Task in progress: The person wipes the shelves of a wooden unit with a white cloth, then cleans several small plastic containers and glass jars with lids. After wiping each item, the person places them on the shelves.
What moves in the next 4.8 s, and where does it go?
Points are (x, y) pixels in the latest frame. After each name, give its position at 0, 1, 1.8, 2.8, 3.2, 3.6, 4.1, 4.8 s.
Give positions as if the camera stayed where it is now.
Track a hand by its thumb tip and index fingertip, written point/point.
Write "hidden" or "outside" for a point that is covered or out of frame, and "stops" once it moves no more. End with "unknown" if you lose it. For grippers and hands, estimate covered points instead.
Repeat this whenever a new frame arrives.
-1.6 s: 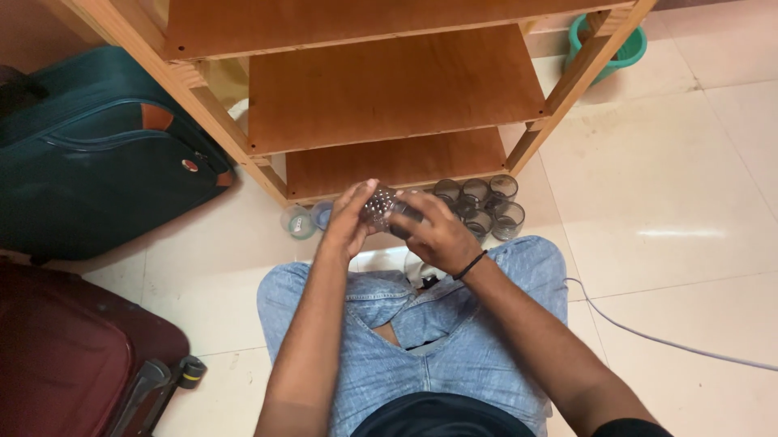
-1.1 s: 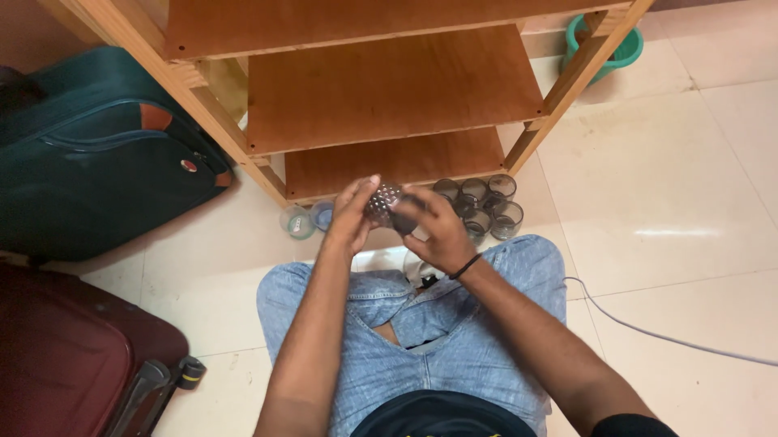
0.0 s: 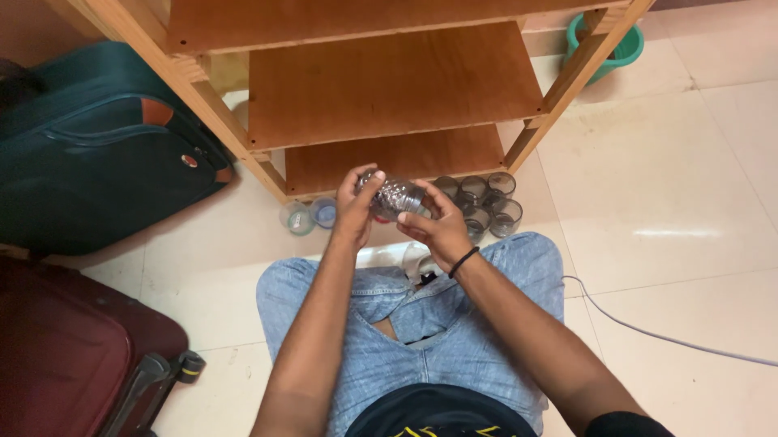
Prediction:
dark textured jar: (388, 197) (393, 203) (407, 201) (249, 10) (219, 2) (214, 3) outside (224, 1)
dark jar lid: (419, 205) (418, 208) (433, 196) outside outside outside outside outside
left hand: (377, 175)/(376, 166) (382, 176)/(390, 176) (391, 191)/(394, 186) (270, 52)/outside (230, 55)/(194, 15) (208, 44)/(190, 17) (202, 38)/(188, 9) (189, 46)/(191, 12)
right hand: (403, 219)/(412, 184) (411, 231)/(417, 183) (427, 193)/(433, 162) (268, 33)/outside (247, 25)/outside (255, 22)/outside (256, 21)/outside (271, 30)/outside

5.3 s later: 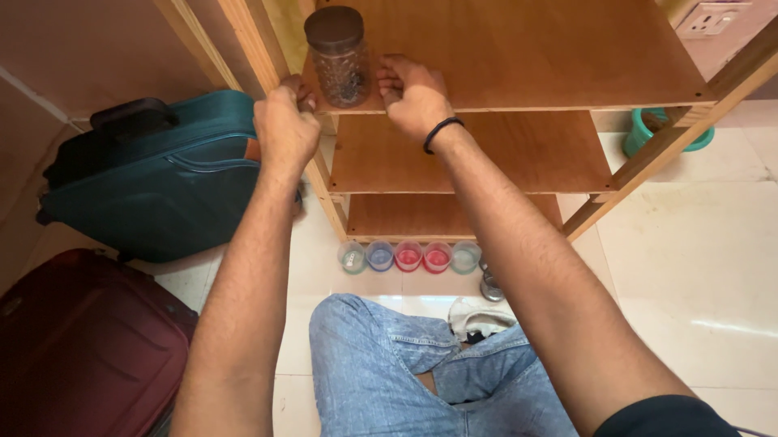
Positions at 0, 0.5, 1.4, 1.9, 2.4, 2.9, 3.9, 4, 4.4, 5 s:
white cloth: (479, 317) (479, 317) (479, 317) (469, 318) (468, 308) (472, 299) (474, 313) (474, 313) (475, 316) (472, 310)
translucent plastic container: (466, 256) (466, 256) (466, 256) (466, 256) (466, 256) (466, 256) (469, 249) (470, 252) (471, 269) (438, 281)
left hand: (303, 99)/(305, 85) (332, 153)/(302, 102) (439, 299)/(431, 283) (448, 314)/(441, 297) (461, 316)/(453, 297) (449, 283)/(448, 287) (468, 297)/(467, 270) (467, 296)/(466, 266) (461, 281)/(465, 274) (418, 275)/(423, 272)
right hand: (391, 89)/(380, 57) (459, 172)/(450, 139) (490, 302)/(483, 288) (472, 339)/(460, 310) (464, 306)/(471, 305) (467, 299)/(469, 289) (469, 315)/(465, 301) (469, 315)/(466, 302) (469, 318)/(467, 300) (476, 304)/(476, 287)

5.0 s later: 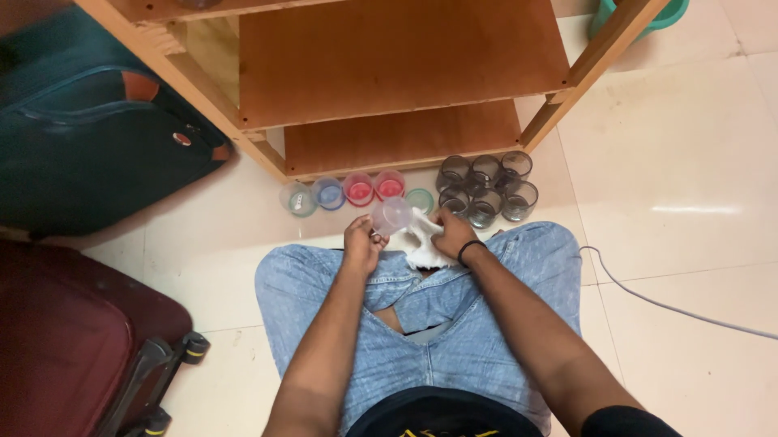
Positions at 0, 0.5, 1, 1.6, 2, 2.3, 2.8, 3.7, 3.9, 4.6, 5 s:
white cloth: (423, 244) (422, 254) (420, 239) (419, 174) (442, 167) (413, 177) (398, 205) (410, 193) (413, 212) (411, 182) (418, 198)
translucent plastic container: (391, 217) (406, 218) (392, 220) (381, 213) (383, 201) (390, 188) (391, 190) (408, 190) (410, 192) (407, 179) (405, 178)
left hand: (371, 214)/(376, 210) (414, 239)/(394, 195) (392, 234)/(384, 203) (387, 226)/(371, 197) (390, 201)/(366, 186) (379, 179)/(379, 164) (397, 180)/(397, 160) (391, 169)/(405, 157) (416, 175)/(416, 158) (396, 166)/(405, 150) (405, 171)/(407, 153)
right hand: (434, 236)/(434, 218) (428, 243)/(421, 213) (435, 233)/(431, 210) (429, 178)/(434, 173) (447, 176)/(449, 167) (418, 206)/(412, 182) (397, 237)/(388, 218) (411, 222)/(408, 213) (399, 228)/(395, 223) (416, 217)/(410, 203) (409, 213)/(401, 199)

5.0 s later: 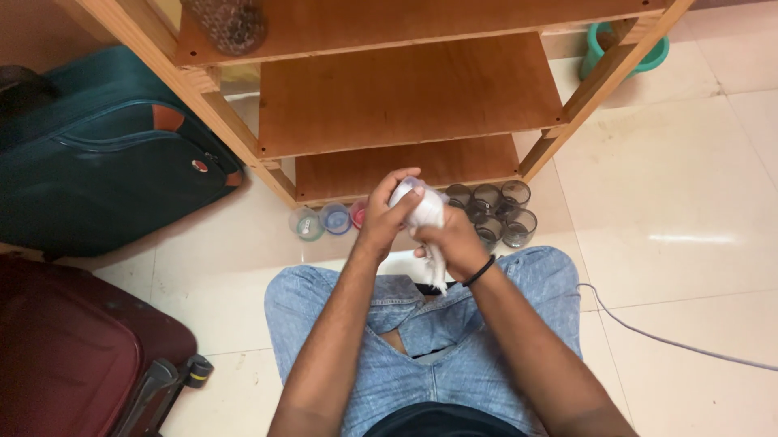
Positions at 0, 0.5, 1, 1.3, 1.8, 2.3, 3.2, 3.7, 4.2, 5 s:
white cloth: (427, 218) (443, 215) (453, 183) (412, 181) (450, 170) (413, 219) (415, 272) stops
translucent plastic container: (415, 200) (395, 203) (419, 202) (418, 200) (416, 196) (384, 202) (380, 211) (382, 213) (382, 213) (391, 213)
green plastic lid: (424, 224) (424, 224) (424, 224) (424, 224) (424, 224) (424, 224) (424, 224) (420, 225) (433, 201) (416, 233)
left hand: (416, 193)/(417, 177) (375, 181)/(381, 173) (435, 214)/(421, 191) (391, 188)/(408, 179) (391, 188)/(404, 178) (380, 197)/(386, 187) (390, 213)/(380, 199) (394, 221)/(379, 201) (383, 218)/(364, 199) (372, 197)/(382, 192)
right hand: (419, 233)/(411, 219) (450, 215)/(436, 200) (453, 203)/(447, 179) (405, 234)/(414, 194) (443, 200)/(445, 172) (416, 223)/(407, 197) (419, 255)/(416, 245) (417, 253)/(418, 244) (448, 198)/(439, 181) (395, 244)/(393, 200)

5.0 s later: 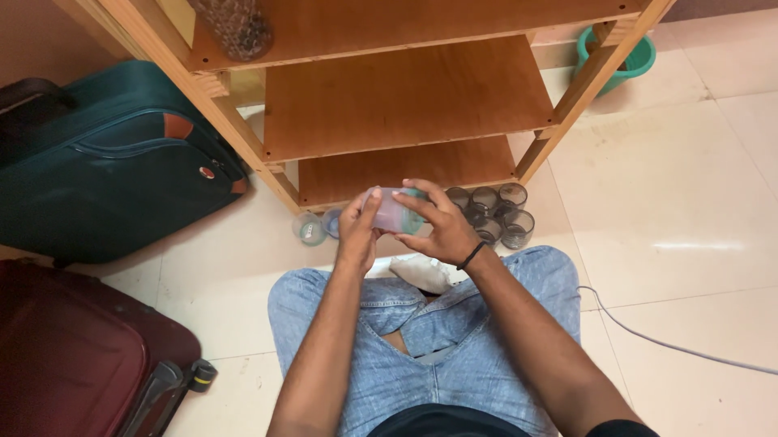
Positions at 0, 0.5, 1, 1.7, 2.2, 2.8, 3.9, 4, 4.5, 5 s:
green plastic lid: (415, 212) (415, 208) (406, 221) (409, 222) (407, 224) (413, 220) (414, 224) (416, 225) (406, 236) (407, 225)
left hand: (373, 194)/(383, 190) (376, 192)/(378, 175) (372, 188)/(386, 186) (374, 188)/(390, 182) (381, 186)/(391, 186) (384, 190)/(385, 179) (388, 192)/(389, 182) (385, 191)/(391, 186) (396, 204)/(391, 189) (386, 201)/(386, 191)
right hand: (396, 238)/(393, 194) (400, 223)/(409, 181) (394, 237)/(394, 211) (403, 238)/(391, 219) (401, 242)/(392, 223) (393, 233)/(411, 194) (392, 242)/(409, 204) (395, 239)/(413, 200) (409, 224)/(405, 207) (392, 245)/(411, 195)

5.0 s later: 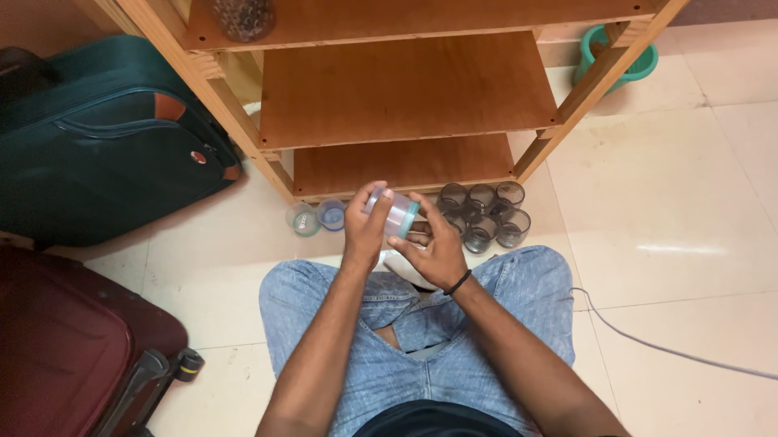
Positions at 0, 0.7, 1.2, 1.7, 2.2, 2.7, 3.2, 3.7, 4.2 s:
translucent plastic container: (391, 212) (352, 154) (314, 130) (300, 125) (296, 122) stops
green plastic lid: (408, 220) (344, 138) (310, 117) (294, 110) (290, 108) stops
left hand: (387, 195)/(387, 185) (364, 171)/(334, 152) (322, 147)/(299, 129) (286, 149)/(278, 130) (285, 163)/(280, 130) (291, 163)/(276, 127) (298, 164)/(278, 129) (296, 163)/(277, 128) (317, 194)/(283, 155)
right hand: (393, 240)/(413, 190) (359, 173)/(374, 130) (330, 152)/(330, 112) (332, 171)/(324, 126) (339, 177)/(322, 128) (339, 179)/(321, 129) (342, 177)/(322, 129) (344, 178)/(322, 129) (365, 191)/(349, 143)

